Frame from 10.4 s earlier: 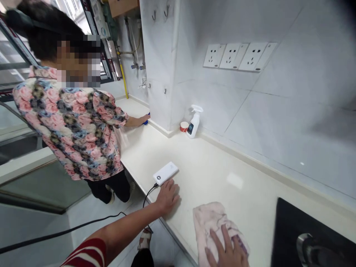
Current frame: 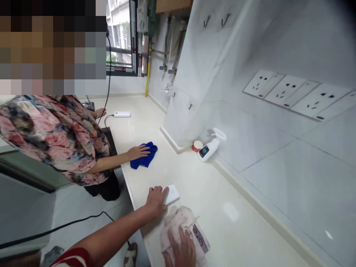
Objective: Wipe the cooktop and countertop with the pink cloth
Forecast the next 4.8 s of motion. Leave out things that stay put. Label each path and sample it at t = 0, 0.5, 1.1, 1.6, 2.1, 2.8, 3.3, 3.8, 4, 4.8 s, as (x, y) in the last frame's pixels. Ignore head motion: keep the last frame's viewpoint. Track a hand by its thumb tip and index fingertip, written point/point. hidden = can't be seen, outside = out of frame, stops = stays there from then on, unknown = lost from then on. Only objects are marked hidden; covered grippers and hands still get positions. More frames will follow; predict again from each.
pink cloth: (184, 234) (217, 237) (257, 241) (207, 188) (180, 241) (226, 201) (222, 207) (236, 203) (215, 185) (227, 246)
white power bank: (167, 197) (156, 190) stops
left hand: (165, 207)/(168, 190) (153, 199)/(158, 183) (167, 230)/(174, 218) (170, 232)/(174, 215) (163, 235)/(169, 217) (165, 230)/(170, 219) (164, 229)/(169, 219) (165, 233)/(169, 220) (164, 231)/(170, 220) (164, 231)/(169, 216)

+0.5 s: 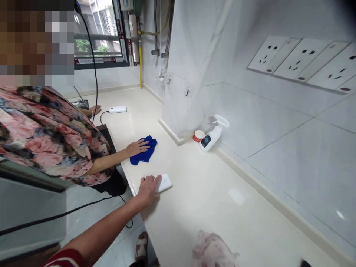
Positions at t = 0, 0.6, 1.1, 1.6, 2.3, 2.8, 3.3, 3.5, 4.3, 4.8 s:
pink cloth: (222, 225) (262, 226) (210, 178) (185, 231) (231, 189) (226, 196) (240, 190) (218, 174) (233, 233) (251, 216)
left hand: (155, 193)/(160, 177) (171, 223)/(177, 211) (174, 224)/(177, 208) (167, 228)/(172, 210) (169, 223)/(173, 213) stops

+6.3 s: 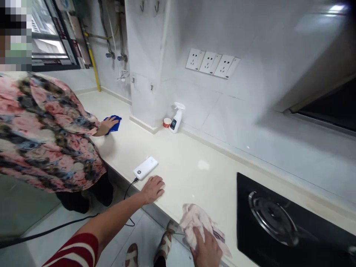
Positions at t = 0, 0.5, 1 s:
right hand: (198, 246)/(194, 229) (219, 231)/(221, 223) unknown

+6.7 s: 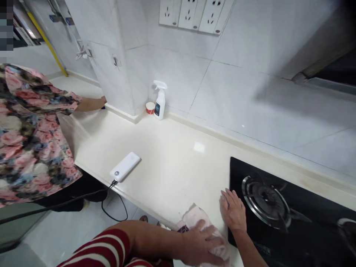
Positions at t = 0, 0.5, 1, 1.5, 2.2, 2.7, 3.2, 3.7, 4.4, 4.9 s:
pink cloth: (201, 237) (147, 205) (179, 165) (215, 170) (176, 190) (179, 157) (179, 209) (163, 161) (166, 218) (131, 196)
left hand: (204, 265)/(225, 263) (152, 225)/(160, 201) (188, 165)/(189, 156) (231, 182)/(229, 169) (185, 198)/(189, 181) (196, 161)/(193, 150) (187, 244)/(197, 217) (170, 164)/(168, 152) (163, 240)/(173, 229) (126, 207)/(142, 191)
right hand: (223, 200)/(222, 192) (220, 197)/(221, 191) (221, 195)/(221, 189) (229, 197)/(238, 188) (223, 196)/(225, 191) (223, 197)/(225, 192) stops

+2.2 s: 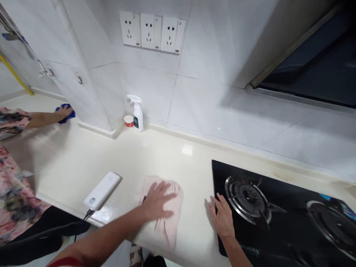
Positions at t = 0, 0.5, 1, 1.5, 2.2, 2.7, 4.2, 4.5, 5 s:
pink cloth: (162, 208) (163, 170) (167, 231) (146, 178) (154, 245) (112, 226) (107, 232) (133, 244) (195, 265)
left hand: (172, 216)/(175, 195) (179, 172)/(176, 161) outside/(185, 236) (154, 180)/(151, 167) outside/(162, 257) (106, 242)/(124, 218) (103, 238)/(119, 226) (131, 250)/(145, 244) outside

